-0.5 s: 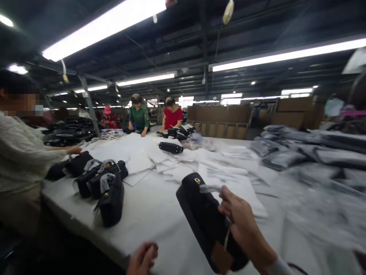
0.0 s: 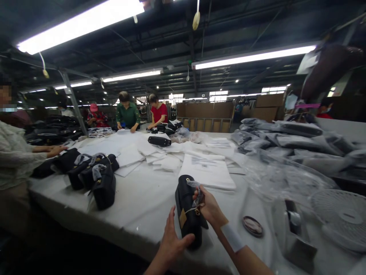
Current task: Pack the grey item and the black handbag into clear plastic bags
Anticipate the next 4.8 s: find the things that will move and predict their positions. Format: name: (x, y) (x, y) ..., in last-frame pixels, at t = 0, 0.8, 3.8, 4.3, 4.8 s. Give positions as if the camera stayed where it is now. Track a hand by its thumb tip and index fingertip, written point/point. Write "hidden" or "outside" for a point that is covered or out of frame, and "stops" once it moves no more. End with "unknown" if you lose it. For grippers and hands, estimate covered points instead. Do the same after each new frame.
black handbag with plastic-wrapped handle: (188, 210) (168, 198) (191, 208) (191, 203) (189, 208)
left hand: (191, 236)/(173, 208) (159, 208)/(160, 189) (180, 197)/(182, 202) (183, 190)/(185, 194) (186, 197)/(187, 201)
right hand: (199, 183)/(197, 188) (197, 186)/(197, 175) (208, 211)/(204, 204) stops

